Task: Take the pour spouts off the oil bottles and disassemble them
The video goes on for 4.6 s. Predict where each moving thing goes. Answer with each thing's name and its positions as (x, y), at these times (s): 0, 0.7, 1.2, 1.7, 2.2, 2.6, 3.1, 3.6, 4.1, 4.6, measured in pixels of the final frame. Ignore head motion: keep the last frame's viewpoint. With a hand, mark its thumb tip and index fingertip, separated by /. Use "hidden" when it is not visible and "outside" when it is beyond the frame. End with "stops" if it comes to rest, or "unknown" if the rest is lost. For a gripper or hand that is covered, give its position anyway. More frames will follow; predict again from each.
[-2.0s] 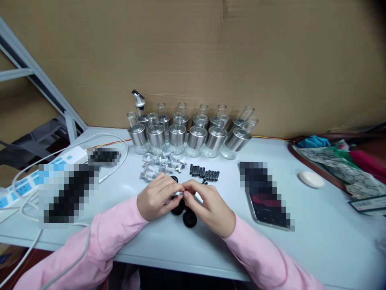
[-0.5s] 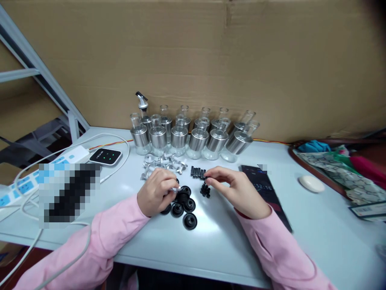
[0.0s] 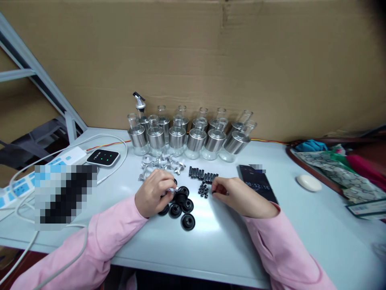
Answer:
right hand: (219, 193)/(213, 194) (214, 198)/(204, 188) (204, 202)/(199, 185) (204, 201)/(199, 188) (198, 198)/(194, 186) (200, 198)/(198, 192) (200, 199)/(197, 191) (207, 204)/(199, 190) (210, 182)/(206, 180) (208, 174)/(206, 175)

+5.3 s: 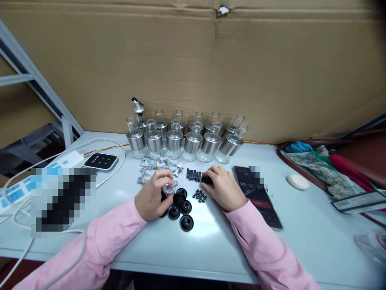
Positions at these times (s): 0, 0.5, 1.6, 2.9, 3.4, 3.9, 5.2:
silver pour spout body: (169, 188) (173, 190) (180, 195) (180, 195) (178, 196) (131, 164) hidden
black rubber stopper: hidden (169, 194) (187, 195) (187, 195) (186, 198) (221, 186) hidden
left hand: (169, 191)/(175, 183) (175, 190)/(176, 184) (184, 202)/(187, 185) (181, 205)/(177, 192) (177, 195)/(169, 199) (137, 158)/(136, 174) (153, 170)/(155, 169)
right hand: (203, 183)/(203, 178) (203, 183)/(200, 177) (186, 195)/(185, 192) (183, 193)/(186, 193) (185, 201)/(188, 198) (214, 192)/(211, 192) (163, 164)/(162, 162)

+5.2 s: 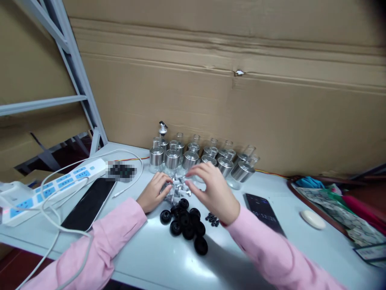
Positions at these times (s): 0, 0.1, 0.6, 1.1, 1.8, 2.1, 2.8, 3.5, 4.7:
glass oil bottle with steel sleeve: (164, 148) (164, 148) (163, 146) (163, 129) (232, 202) (215, 212) (208, 205) (153, 148) (166, 145)
silver pour spout body: (163, 129) (163, 129) (163, 128) (169, 109) (259, 193) (216, 213) (191, 200) (142, 152) hidden
black rubber stopper: (163, 135) (163, 135) hidden hidden hidden hidden (199, 202) (147, 149) hidden
black spout lever cap: (162, 123) (162, 123) (162, 123) (169, 103) (270, 189) (208, 210) (178, 196) (139, 150) hidden
left hand: (172, 185)/(173, 184) (171, 185)/(173, 183) (167, 182)/(170, 180) (165, 180)/(168, 177) (190, 190)/(190, 176) (204, 220)/(207, 195) (176, 202)/(178, 193) (137, 150)/(143, 152) unknown
right hand: (186, 180)/(186, 178) (181, 159)/(182, 153) (159, 134)/(168, 129) (163, 115)/(170, 113) (248, 196)/(247, 177) (207, 220)/(208, 197) (182, 212)/(219, 168) (151, 141)/(150, 133) (187, 184)/(179, 179)

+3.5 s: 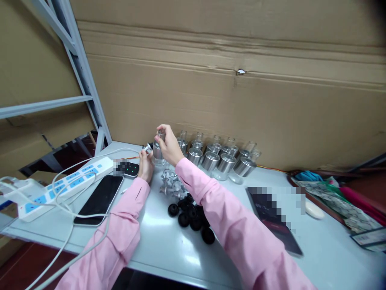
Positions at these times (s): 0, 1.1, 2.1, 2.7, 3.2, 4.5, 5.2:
glass oil bottle with steel sleeve: (160, 145) (171, 143) stops
silver pour spout body: (148, 150) hidden (218, 201) (216, 198) (213, 203) (220, 205) (215, 200)
black rubber stopper: (151, 147) hidden (208, 214) (205, 204) (204, 208) (208, 209) (202, 206)
black spout lever cap: (145, 148) hidden (225, 192) (230, 190) (226, 195) (229, 198) (230, 184)
right hand: (158, 138)/(157, 130) (195, 177)/(188, 172) (219, 210)/(211, 187) (217, 208)/(215, 187) (214, 208)/(212, 193) (225, 205)/(218, 208) (227, 183)/(229, 192)

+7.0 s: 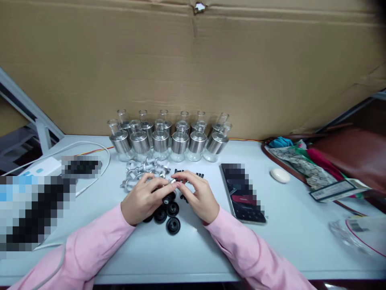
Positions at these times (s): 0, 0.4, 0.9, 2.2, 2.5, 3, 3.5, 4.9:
silver pour spout body: (170, 184) (170, 182) (170, 190) (163, 187) (163, 186) (164, 187) (173, 190) (168, 195)
small black nozzle tip: (176, 180) (179, 180) (179, 183) (188, 179) (193, 191) (190, 190) hidden hidden
left hand: (161, 190)/(175, 185) (168, 195)/(174, 183) (170, 198)/(175, 187) (164, 188)/(164, 187) (163, 188)/(164, 187) (167, 192)/(162, 191) (170, 197)/(162, 197) (174, 205)/(174, 185)
right hand: (176, 181)/(171, 179) (177, 183)/(176, 181) (178, 183)/(178, 188) (188, 179)/(190, 179) (196, 192)/(192, 193) (195, 189)/(186, 190) (176, 196)/(180, 189) (171, 196)/(180, 191)

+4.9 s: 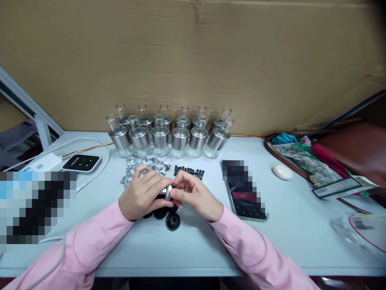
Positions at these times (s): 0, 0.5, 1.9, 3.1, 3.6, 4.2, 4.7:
silver pour spout body: (168, 193) (164, 194) (161, 191) stops
black rubber stopper: (174, 194) (172, 194) (169, 191) (168, 189) (170, 187) (169, 191) (169, 190)
left hand: (174, 202)/(173, 182) (170, 202)/(168, 182) (165, 199)/(167, 181) (163, 195)/(166, 177) (166, 194)/(169, 180) (164, 196)/(168, 186) (165, 195)/(168, 180)
right hand: (170, 193)/(179, 188) (169, 195)/(174, 196) (173, 199)/(168, 198) (170, 193)/(166, 195) (175, 193)/(173, 200) (176, 198)/(177, 210) (174, 192)/(174, 183)

